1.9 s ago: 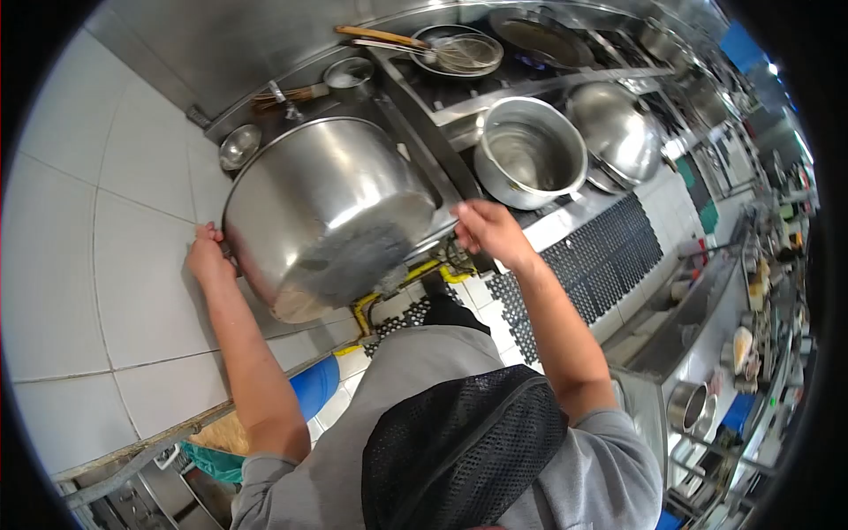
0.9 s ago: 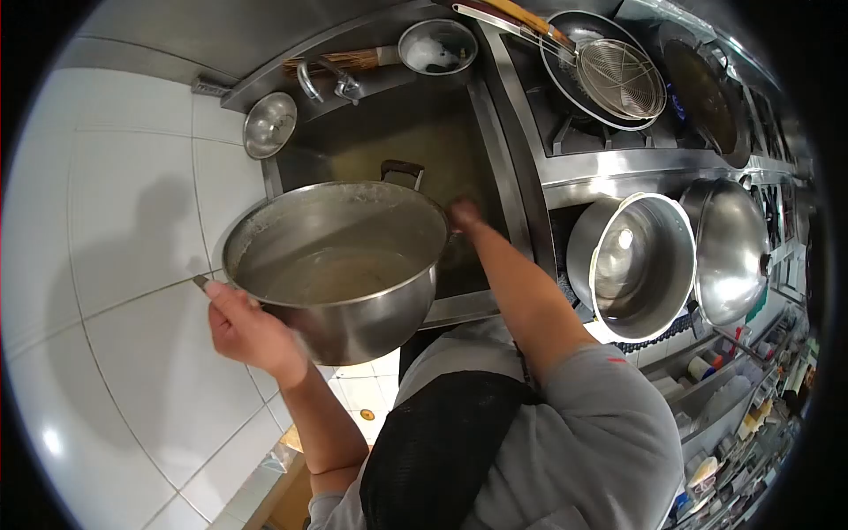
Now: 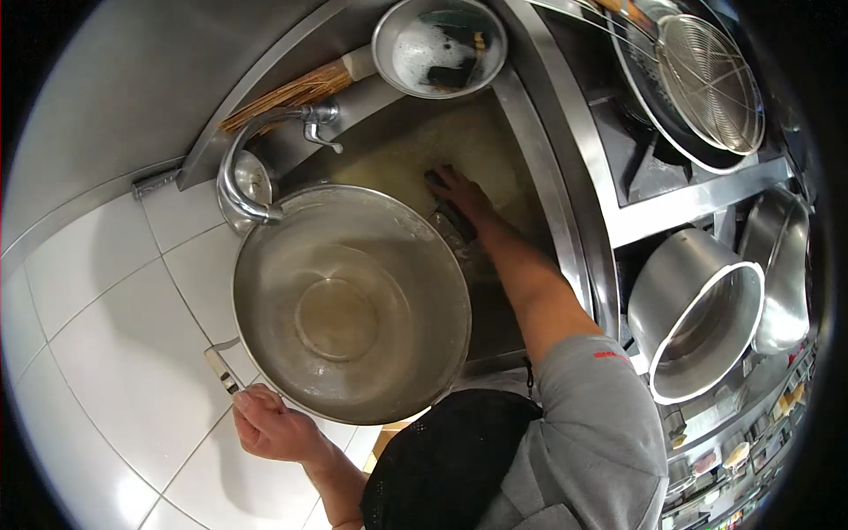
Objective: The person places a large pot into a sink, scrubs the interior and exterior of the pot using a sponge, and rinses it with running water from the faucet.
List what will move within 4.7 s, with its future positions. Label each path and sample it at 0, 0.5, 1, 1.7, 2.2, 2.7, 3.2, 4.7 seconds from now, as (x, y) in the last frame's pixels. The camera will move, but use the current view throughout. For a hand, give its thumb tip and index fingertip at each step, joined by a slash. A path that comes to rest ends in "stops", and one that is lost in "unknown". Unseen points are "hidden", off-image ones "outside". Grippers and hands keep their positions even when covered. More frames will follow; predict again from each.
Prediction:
large two-handled steel pot: (351, 305) (351, 295) (352, 330) (398, 241) (359, 298) stops
small steel soap container: (439, 46) (439, 46) (439, 46) (439, 46) (427, 62) (401, 261) (422, 270) (417, 56)
dark green scouring pad: (436, 182) (480, 221) (526, 267) (429, 168) (444, 128) (452, 316) (456, 329) (428, 136)
left hand: (234, 396)/(270, 415) (266, 371)/(295, 386) (315, 315)/(340, 327) (386, 296)/(397, 295) (376, 258)/(379, 251) (415, 255)/(434, 227) (423, 289)/(454, 288) (367, 155)/(373, 149)
right hand: (437, 198)/(426, 183) (488, 232)/(491, 223) (518, 275)/(526, 261) (419, 212)/(426, 151) (462, 136)/(446, 120) (452, 329)/(424, 314) (462, 342)/(437, 328) (440, 152)/(415, 103)

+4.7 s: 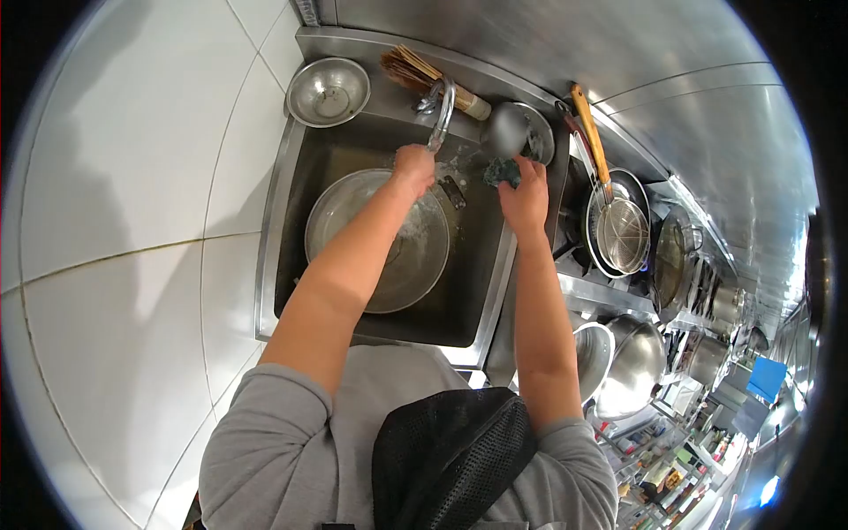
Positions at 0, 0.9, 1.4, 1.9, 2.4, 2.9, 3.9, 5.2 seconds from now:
large two-handled steel pot: (392, 249) (369, 241) (382, 239) (382, 249) (341, 296) (347, 330) (371, 273) (362, 238)
dark green scouring pad: (502, 172) (524, 142) stops
left hand: (431, 152)/(435, 151) (311, 267)/(309, 274) (332, 270)/(321, 260) (332, 270)/(337, 274) (337, 266)/(346, 279) (323, 298)/(317, 293) (324, 297)/(312, 291) (303, 267)/(314, 285)
right hand: (508, 183)/(518, 156) (427, 149)/(431, 145) (429, 155)/(415, 153) (426, 315)/(429, 310) (424, 324)/(427, 321) (405, 160)/(399, 164) (435, 129)/(437, 112) (354, 310)/(351, 300)

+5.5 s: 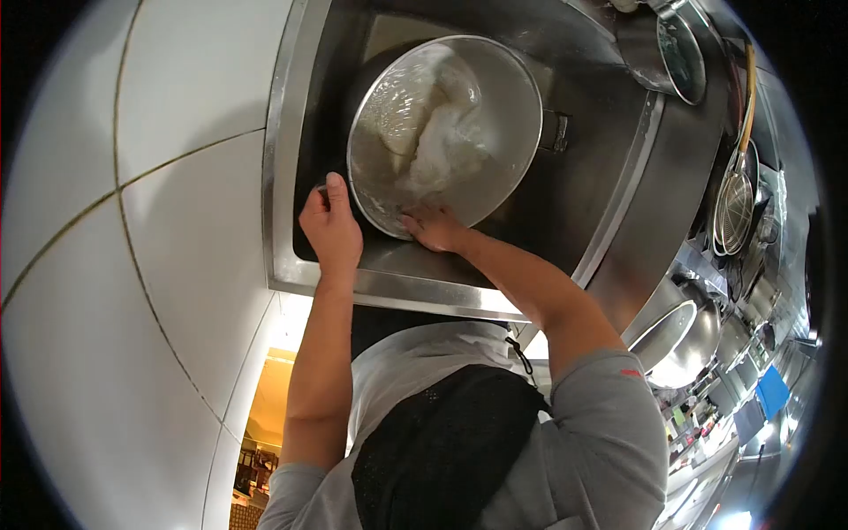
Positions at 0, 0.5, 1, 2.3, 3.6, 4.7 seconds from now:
right hand: (404, 224)/(404, 209) (411, 194)/(419, 191) (362, 199)/(364, 209) (471, 179)/(477, 167) (469, 164)/(474, 155) (373, 201)/(387, 195)

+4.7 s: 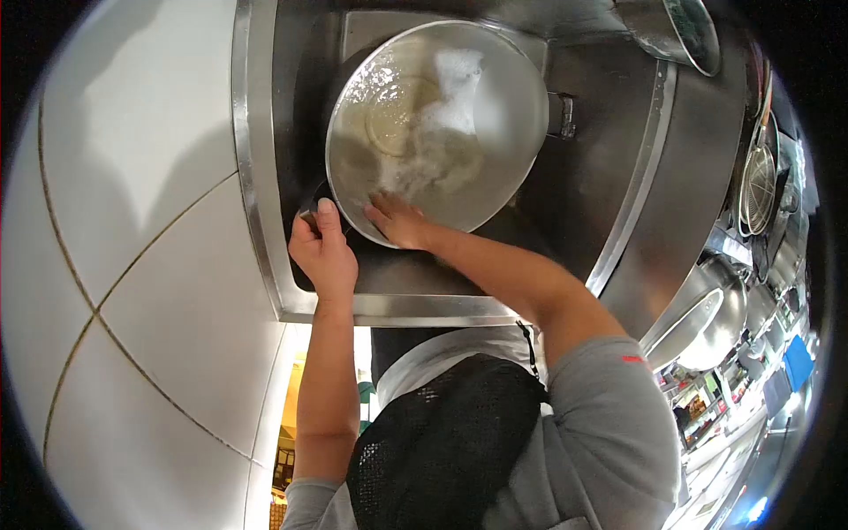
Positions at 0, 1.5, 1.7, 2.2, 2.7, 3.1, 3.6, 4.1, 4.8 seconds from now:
large two-handled steel pot: (437, 132) (440, 134) (440, 131) (445, 134) (461, 141) (471, 131) (457, 124) (463, 130) (438, 141)
left hand: (324, 201)/(333, 226) (320, 196)/(334, 223) (320, 199)/(329, 224) (318, 196)/(333, 222) (351, 241)/(386, 258) (385, 163)/(362, 184) (362, 44)/(340, 26) (376, 68)/(344, 84) (359, 127)/(320, 145)
right hand: (372, 215)/(388, 202) (435, 196)/(442, 193) (335, 164)/(336, 175) (435, 200)/(438, 196) (328, 159)/(350, 154) (404, 233)/(411, 225) (473, 228)/(472, 220) (485, 154)/(484, 140) (447, 222)/(455, 217)

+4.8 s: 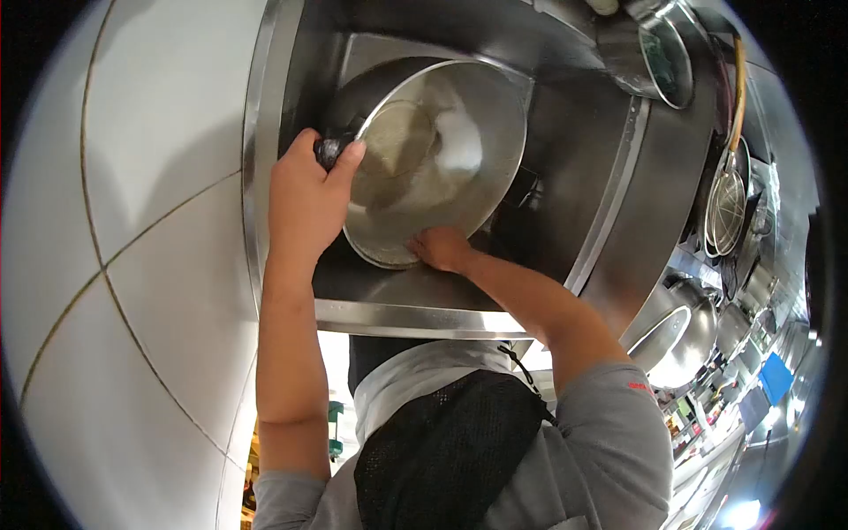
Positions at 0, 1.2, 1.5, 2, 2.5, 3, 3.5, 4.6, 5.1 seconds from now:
left hand: (361, 141)/(323, 154) (372, 159)/(336, 170) (390, 165)/(344, 171) (396, 172)/(353, 179) (391, 170)/(350, 176) (390, 171)/(352, 191) (391, 173)/(355, 193) (349, 220)/(330, 230) (345, 236)/(329, 244)
right hand: (425, 241)/(432, 237) (494, 168)/(481, 148) (419, 218)/(429, 188) (465, 213)/(477, 181) (477, 154)/(467, 134) (482, 186)/(486, 181) (443, 221)/(450, 219) (384, 251)/(386, 232) (415, 208)/(420, 204)

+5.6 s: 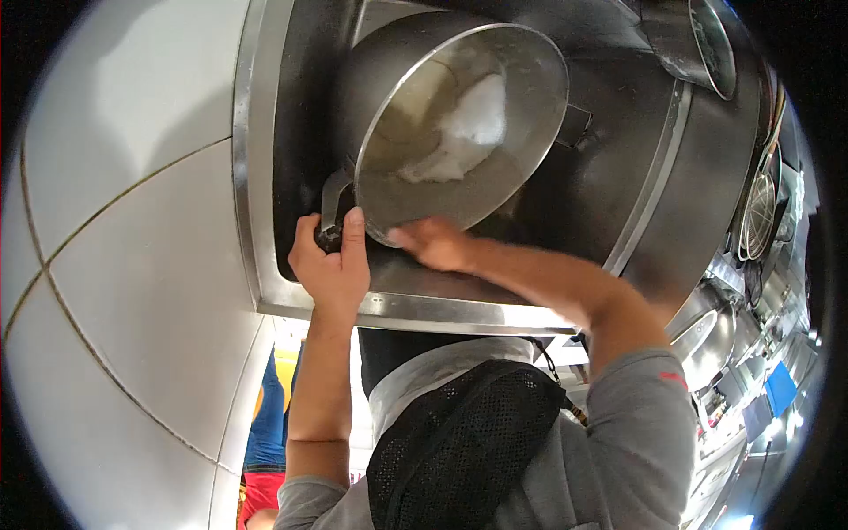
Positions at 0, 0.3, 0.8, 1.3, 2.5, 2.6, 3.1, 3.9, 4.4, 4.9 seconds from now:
left hand: (355, 211)/(336, 223) (357, 214)/(336, 224) (352, 211)/(334, 221) (352, 211)/(332, 222) (348, 198)/(334, 215) (348, 200)/(334, 215) (330, 191)/(326, 206) (327, 179)/(331, 203) (342, 178)/(333, 203) (344, 180)/(337, 203)
right hand: (395, 238)/(398, 241) (463, 228)/(469, 225) (491, 149)/(490, 144) (448, 221)/(446, 215) (485, 171)/(487, 165) (487, 157)/(489, 151) (343, 174)/(344, 188) (364, 82)/(345, 107) (402, 32)/(382, 56) (498, 125)/(496, 113)

